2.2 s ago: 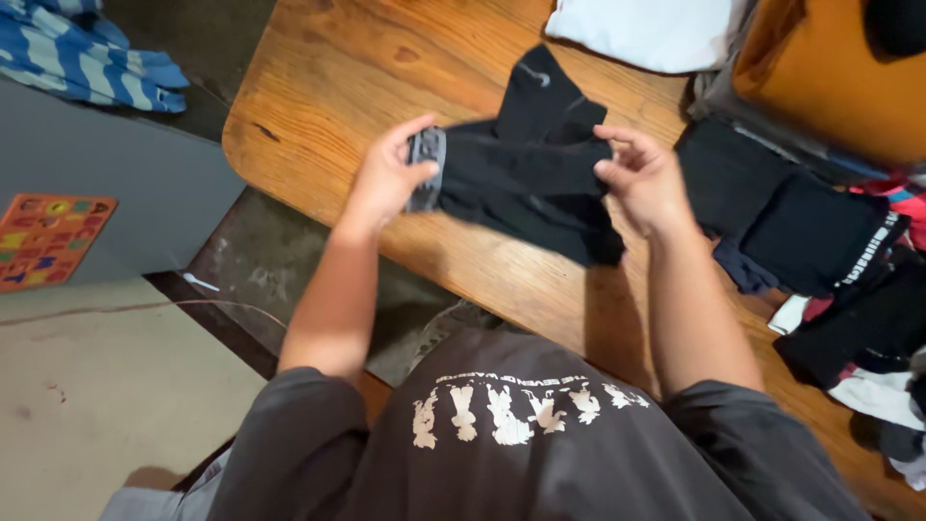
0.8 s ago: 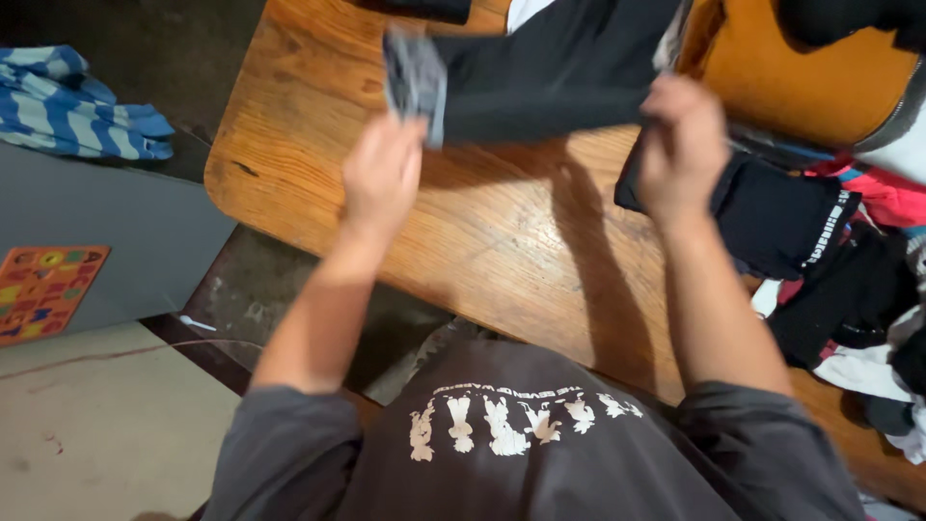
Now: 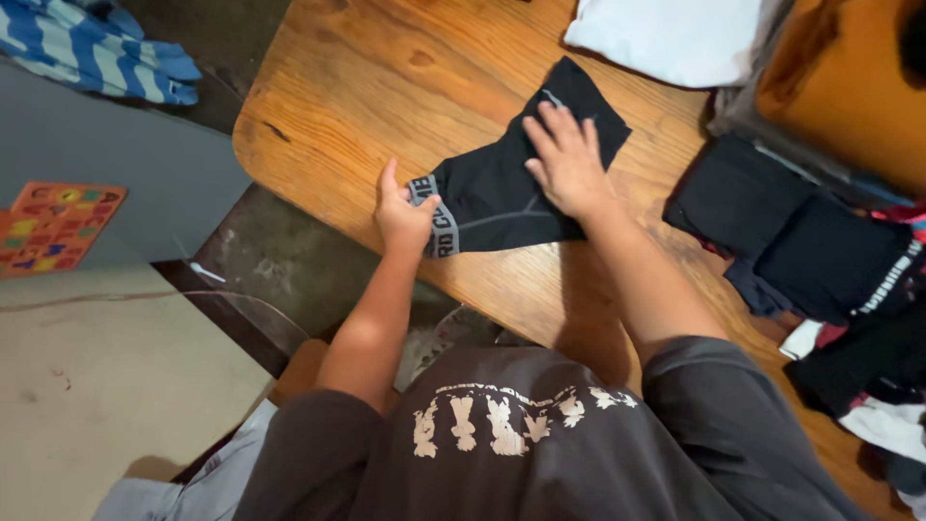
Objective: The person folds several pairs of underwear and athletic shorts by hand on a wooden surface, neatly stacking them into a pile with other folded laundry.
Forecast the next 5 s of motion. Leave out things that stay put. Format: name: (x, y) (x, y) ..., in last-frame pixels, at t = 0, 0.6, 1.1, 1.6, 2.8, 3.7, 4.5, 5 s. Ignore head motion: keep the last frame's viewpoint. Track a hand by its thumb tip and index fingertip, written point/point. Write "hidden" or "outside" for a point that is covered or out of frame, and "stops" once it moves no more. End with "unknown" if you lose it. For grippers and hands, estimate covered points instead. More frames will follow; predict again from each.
black Nike compression shorts with gray waistband: (514, 181) (531, 172) (556, 163) (554, 168) (512, 176) (541, 189) (542, 192) (538, 199)
left hand: (438, 200)/(387, 161) (440, 211)/(425, 190) (505, 181)/(500, 146) (524, 193)/(526, 175) (436, 132)/(422, 94) (473, 129)/(474, 120) (430, 219)/(434, 211) (426, 208)/(424, 199)
right hand: (530, 167)/(527, 125) (454, 272)/(457, 209) (580, 145)/(580, 121) (592, 139)/(603, 115) (601, 129)/(591, 92) (539, 155)/(532, 108) (645, 290)/(643, 278) (620, 283)/(627, 276)

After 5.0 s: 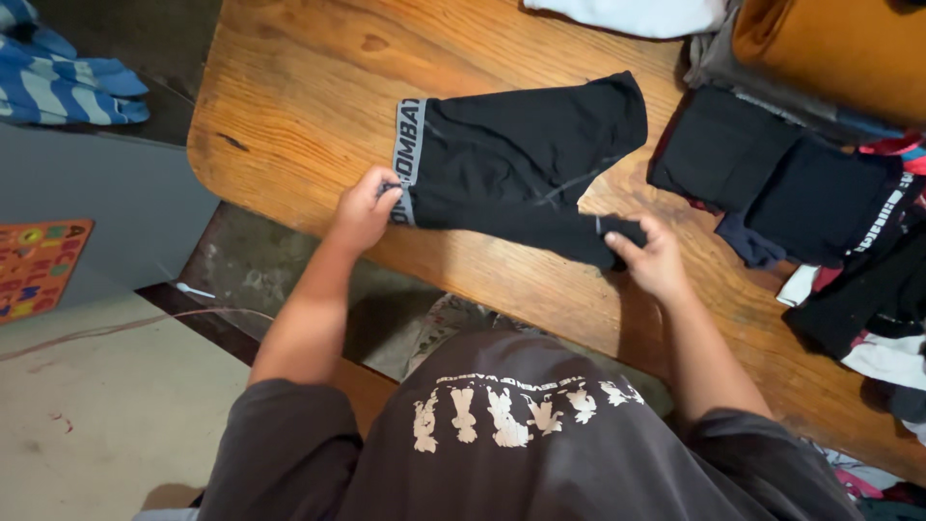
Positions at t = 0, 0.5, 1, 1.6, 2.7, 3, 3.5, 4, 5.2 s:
black Nike compression shorts with gray waistband: (514, 166) (512, 172) (517, 180) (518, 181) (515, 151) (527, 173) (527, 177) (523, 204) (529, 158)
left hand: (401, 192)/(397, 182) (419, 247)/(412, 202) (401, 231)/(404, 224) (402, 248)/(411, 242) (402, 101)/(405, 96) (409, 164)/(419, 164) (430, 150)/(437, 130) (410, 182)/(413, 181) (459, 232)/(439, 209)
right hand: (609, 240)/(616, 232) (578, 269)/(596, 226) (638, 255)/(639, 246) (653, 258)/(650, 246) (669, 44)/(663, 38) (653, 177)/(637, 170) (619, 145)/(614, 108) (586, 279)/(583, 266) (471, 250)/(461, 181)

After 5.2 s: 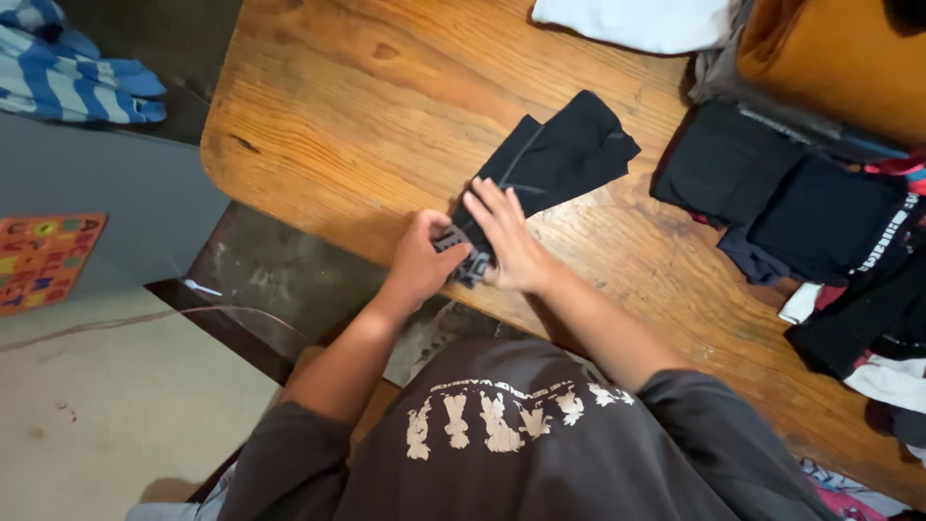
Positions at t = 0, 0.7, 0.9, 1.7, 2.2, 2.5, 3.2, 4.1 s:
black Nike compression shorts with gray waistband: (538, 174) (548, 159) (550, 162) (565, 205) (753, 205) (883, 202) (810, 212) (793, 205)
left hand: (468, 245)/(449, 221) (498, 176)/(478, 151) (503, 181)/(481, 157) (568, 234)/(571, 209) (728, 262)/(734, 183) (847, 258)/(851, 195) (780, 255)/(766, 216) (693, 251)/(696, 247)
right hand: (479, 263)/(471, 195) (614, 146)/(654, 113) (537, 161)/(562, 112) (658, 204)/(602, 181) (828, 200)/(902, 146) outside (847, 202)/(890, 163) (779, 294)/(813, 266)

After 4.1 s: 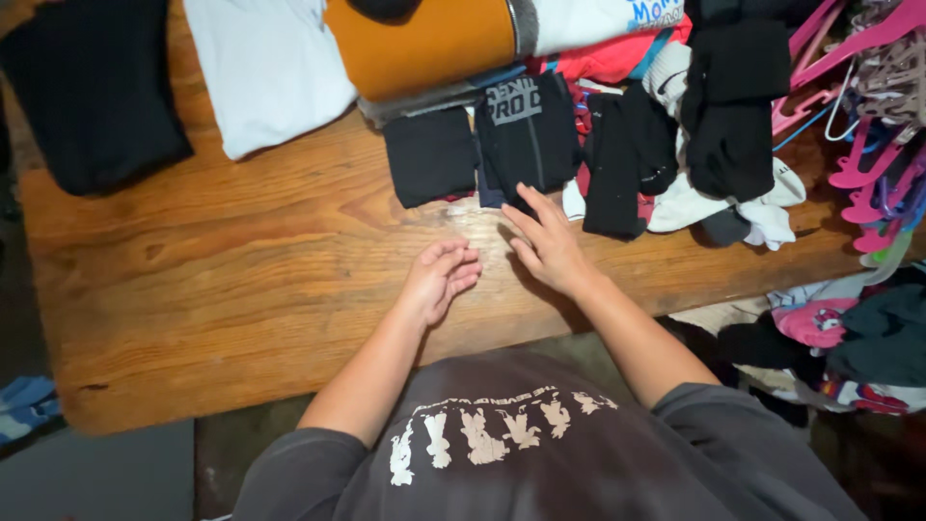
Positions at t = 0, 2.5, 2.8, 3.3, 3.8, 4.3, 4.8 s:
left hand: (458, 250)/(465, 245) (351, 403)/(350, 391) (336, 444)/(338, 433) (349, 420)/(352, 406) (367, 406)/(370, 393) (368, 371)/(378, 355) (320, 289)/(371, 245)
right hand: (515, 242)/(506, 211) (255, 173)/(236, 131) (248, 346)/(194, 336) (307, 451)/(289, 463) (308, 452)/(292, 462) (381, 358)/(364, 355) (574, 308)/(576, 236)

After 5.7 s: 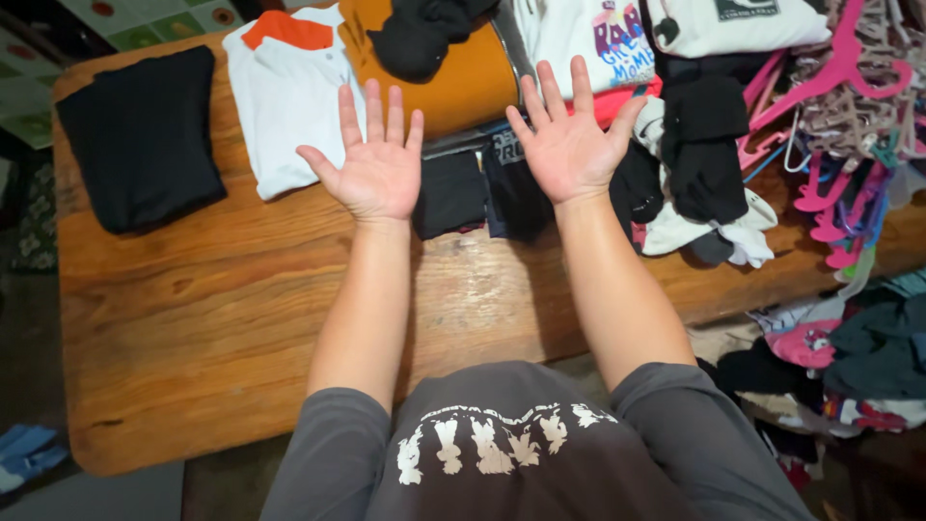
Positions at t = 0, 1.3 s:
left hand: (294, 148)/(343, 86) (428, 159)/(407, 87)
right hand: (649, 99)/(576, 54) (450, 154)/(458, 74)

